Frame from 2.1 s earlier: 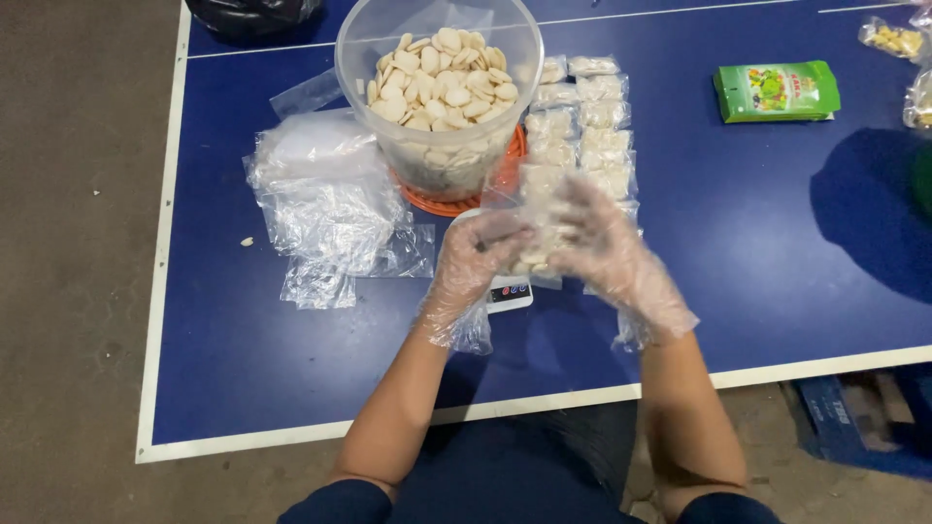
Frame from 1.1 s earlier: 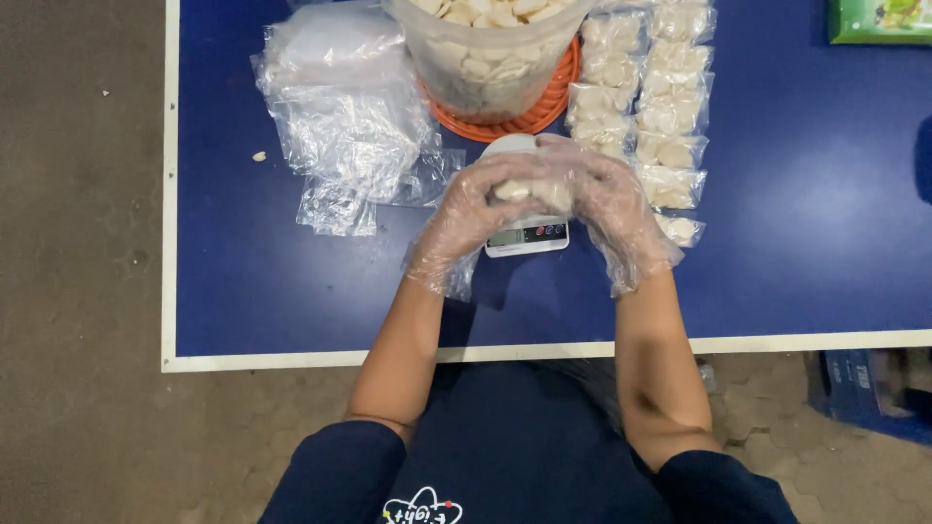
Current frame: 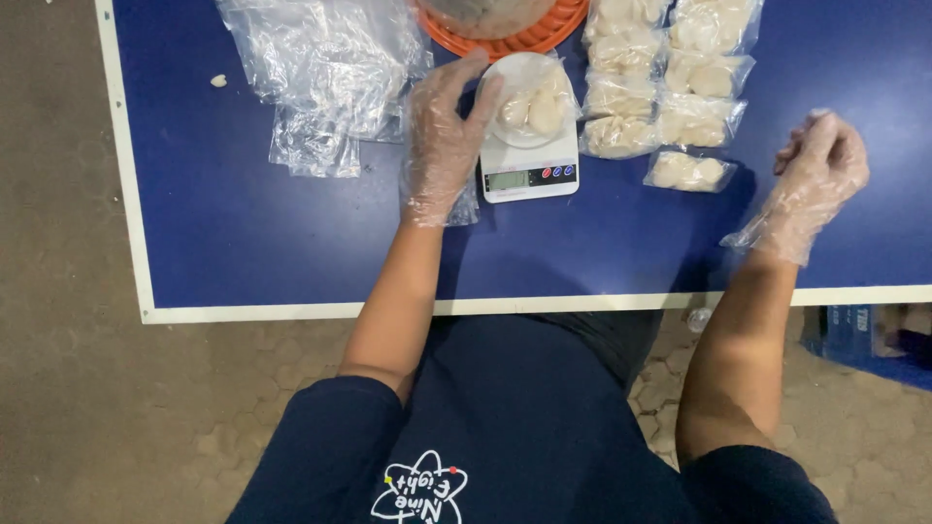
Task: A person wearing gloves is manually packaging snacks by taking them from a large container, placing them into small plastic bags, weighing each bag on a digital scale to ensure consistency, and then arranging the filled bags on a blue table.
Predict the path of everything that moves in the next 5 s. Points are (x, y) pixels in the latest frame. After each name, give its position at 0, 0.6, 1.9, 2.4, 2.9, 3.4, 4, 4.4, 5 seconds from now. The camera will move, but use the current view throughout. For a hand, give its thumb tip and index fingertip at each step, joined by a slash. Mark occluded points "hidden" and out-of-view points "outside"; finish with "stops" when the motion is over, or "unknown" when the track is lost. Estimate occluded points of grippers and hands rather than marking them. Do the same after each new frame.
small clear bag of crackers: (534, 108) (534, 108) (532, 103) (541, 98) (632, 117) (552, 202) (550, 153) (517, 173) (529, 141)
left hand: (501, 84)/(486, 60) (409, 93)/(419, 96) (537, 69)/(507, 75) (544, 36)/(546, 25) (572, 116)/(582, 91) (595, 238)/(590, 146) (552, 161)/(544, 98) (550, 193)/(558, 148) (550, 152)/(560, 133)
right hand: (826, 117)/(804, 122) (818, 146)/(801, 191) (813, 151)/(806, 196) (815, 151)/(808, 198) (822, 146)/(796, 161) (584, 184)/(587, 111) (531, 154)/(554, 124) (594, 210)/(594, 128) (635, 129)/(644, 32)

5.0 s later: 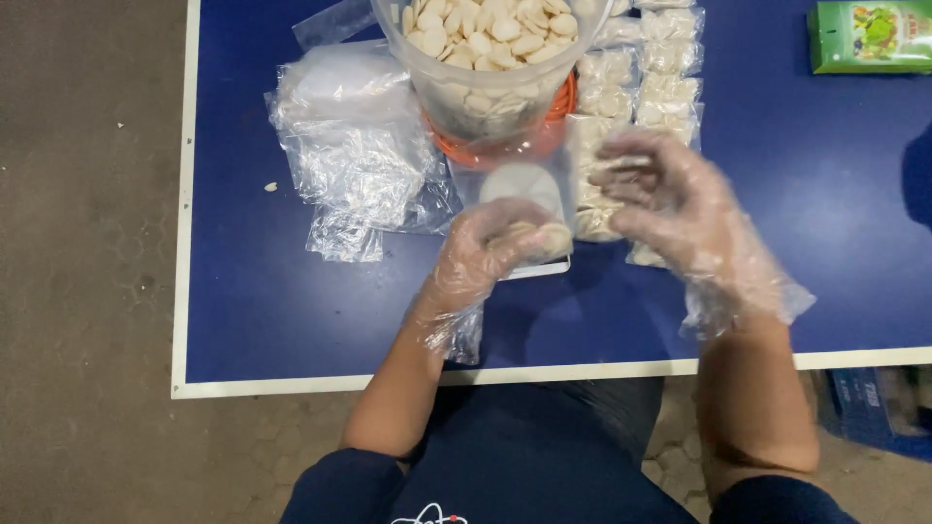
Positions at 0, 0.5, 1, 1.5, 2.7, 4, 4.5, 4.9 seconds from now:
small clear bag of crackers: (527, 230) (528, 212) (474, 187) (468, 195) (451, 182) (446, 190) (476, 206) (549, 227)
left hand: (543, 238)/(550, 223) (548, 227)/(542, 190) (498, 204)/(490, 166) (492, 211)/(485, 184) (454, 198)/(442, 176) (460, 198)/(451, 184) (496, 232)/(467, 195) (553, 225)/(556, 200)
right hand: (603, 220)/(603, 156) (540, 213)/(561, 159) (492, 185)/(488, 160) (493, 170)/(466, 167) (408, 74)/(426, 83) (455, 135)/(427, 110) (500, 197)/(506, 183) (600, 178)/(622, 116)

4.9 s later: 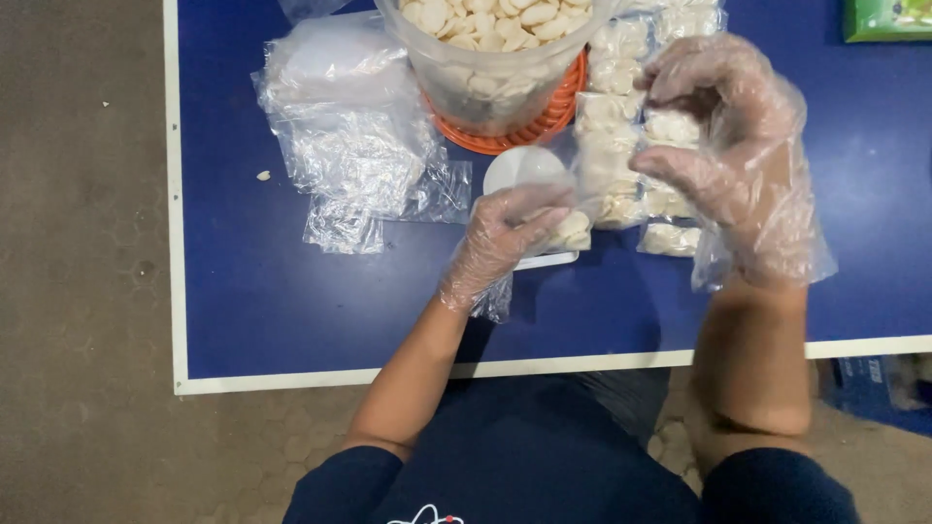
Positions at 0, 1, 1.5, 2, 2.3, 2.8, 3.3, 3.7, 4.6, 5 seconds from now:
small clear bag of crackers: (561, 221) (541, 207) (526, 195) (529, 200) (529, 200) (529, 200) (529, 200) (528, 201) (565, 172) (577, 213)
left hand: (565, 219)/(568, 192) (552, 225)/(539, 175) (538, 199)/(526, 187) (450, 171)/(452, 173) (412, 179)/(417, 204) (399, 187)/(408, 225) (425, 174)/(431, 203) (509, 165)/(500, 177) (530, 156)/(526, 151) (570, 172)/(563, 166)
right hand: (622, 177)/(647, 106) (543, 224)/(547, 202) (682, 171)/(685, 148) (797, 197)/(792, 223) (796, 195)/(804, 226) (798, 200)/(795, 236) (799, 200)/(803, 236) (799, 202)/(796, 238) (838, 173)/(819, 189) (589, 210)/(590, 179)

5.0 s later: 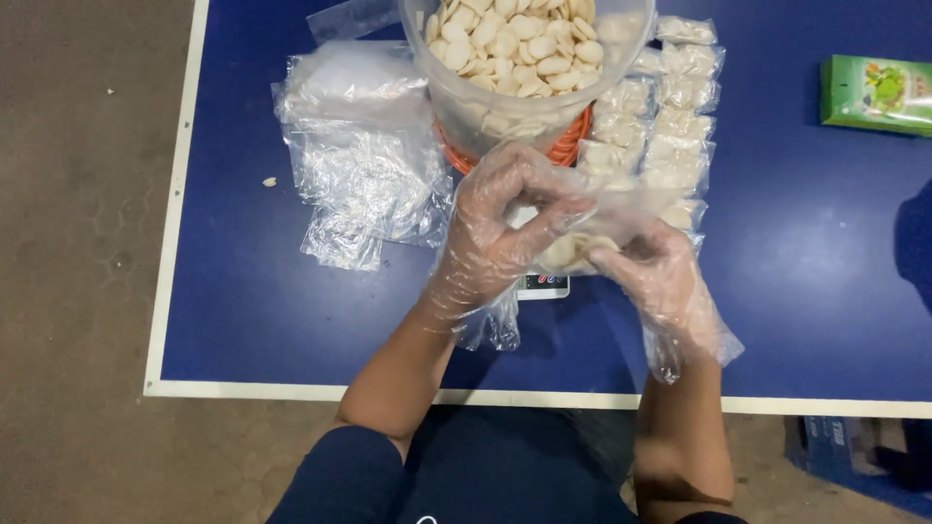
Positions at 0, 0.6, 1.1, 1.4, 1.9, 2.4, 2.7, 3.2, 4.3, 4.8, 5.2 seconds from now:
small clear bag of crackers: (580, 245) (566, 241) (568, 234) (549, 259) (582, 232) (572, 233) (575, 232) (580, 261) (562, 266) (564, 256) (580, 256)
left hand: (584, 204)/(578, 198) (595, 264)/(574, 242) (579, 232)/(576, 209) (512, 191)/(547, 182) (583, 243)/(585, 199) (580, 225)/(582, 206) (596, 240)/(605, 222) (582, 268)/(603, 240) (585, 292)/(574, 239) (579, 273)/(564, 238) (585, 274)/(581, 242)
right hand: (590, 243)/(594, 214) (594, 210)/(597, 201) (540, 268)/(551, 249) (531, 285)/(541, 263) (555, 259)/(577, 215) (597, 230)/(579, 219) (597, 236)/(595, 222) (624, 253)/(608, 231) (586, 263)/(580, 241) (545, 284)/(556, 221) (570, 256)/(570, 242)

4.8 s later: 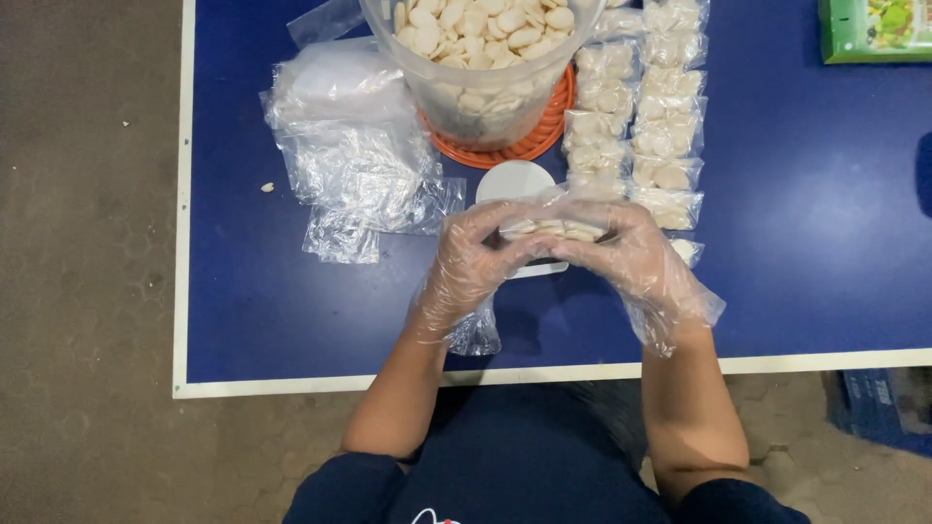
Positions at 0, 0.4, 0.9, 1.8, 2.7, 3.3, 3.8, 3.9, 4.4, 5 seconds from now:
small clear bag of crackers: (550, 229) (565, 226) (550, 230) (620, 254) (613, 250) stops
small clear bag of crackers: (684, 252) (684, 252) (684, 252) (684, 252) (669, 236) stops
left hand: (561, 242)/(543, 209) (565, 242)/(559, 210) (544, 213)/(546, 199) (617, 268)/(618, 244) (598, 260)/(609, 238) (408, 204)/(392, 184) (407, 196)/(384, 175) (406, 195)/(384, 175) (405, 193)/(386, 173) (398, 192)/(393, 188)
right hand: (531, 257)/(536, 193) (549, 226)/(549, 211) (565, 230)/(555, 213) (632, 261)/(643, 246) (660, 251)/(691, 235) (708, 224)/(718, 215) (623, 25)/(621, 18) (613, 51)/(610, 16) outside (638, 5)/outside

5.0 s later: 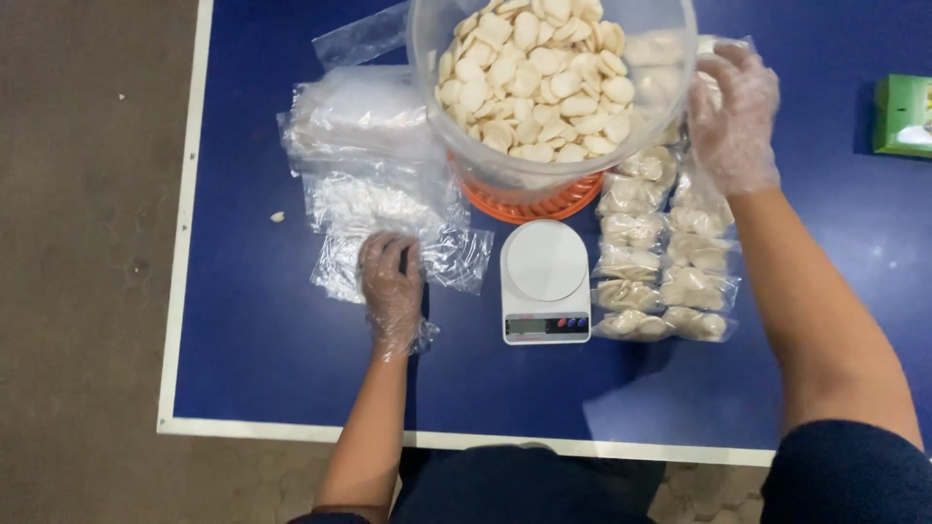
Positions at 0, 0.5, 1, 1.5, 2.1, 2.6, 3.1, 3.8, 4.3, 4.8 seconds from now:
empty clear plastic bag: (457, 259) (457, 259) (438, 261) (525, 357) (576, 375) (540, 445) (519, 479) (545, 420) (554, 430) (440, 227)
left hand: (415, 247)/(411, 242) (406, 246)/(360, 230) (396, 255)/(391, 257) (448, 307)/(437, 291) (566, 374)/(561, 366) (567, 401)/(579, 410) (582, 412)/(552, 432) (574, 504)/(593, 387) (561, 494)/(582, 438) (487, 276)/(451, 225)
right hand: (693, 85)/(692, 68) (843, 314)/(834, 302) (845, 371)/(837, 359) (850, 406)/(842, 385) (581, 401)/(588, 388) (648, 417)/(614, 443) (563, 490)/(529, 468) (552, 458)/(544, 457) (570, 459)/(588, 475) (638, 381)/(637, 365)

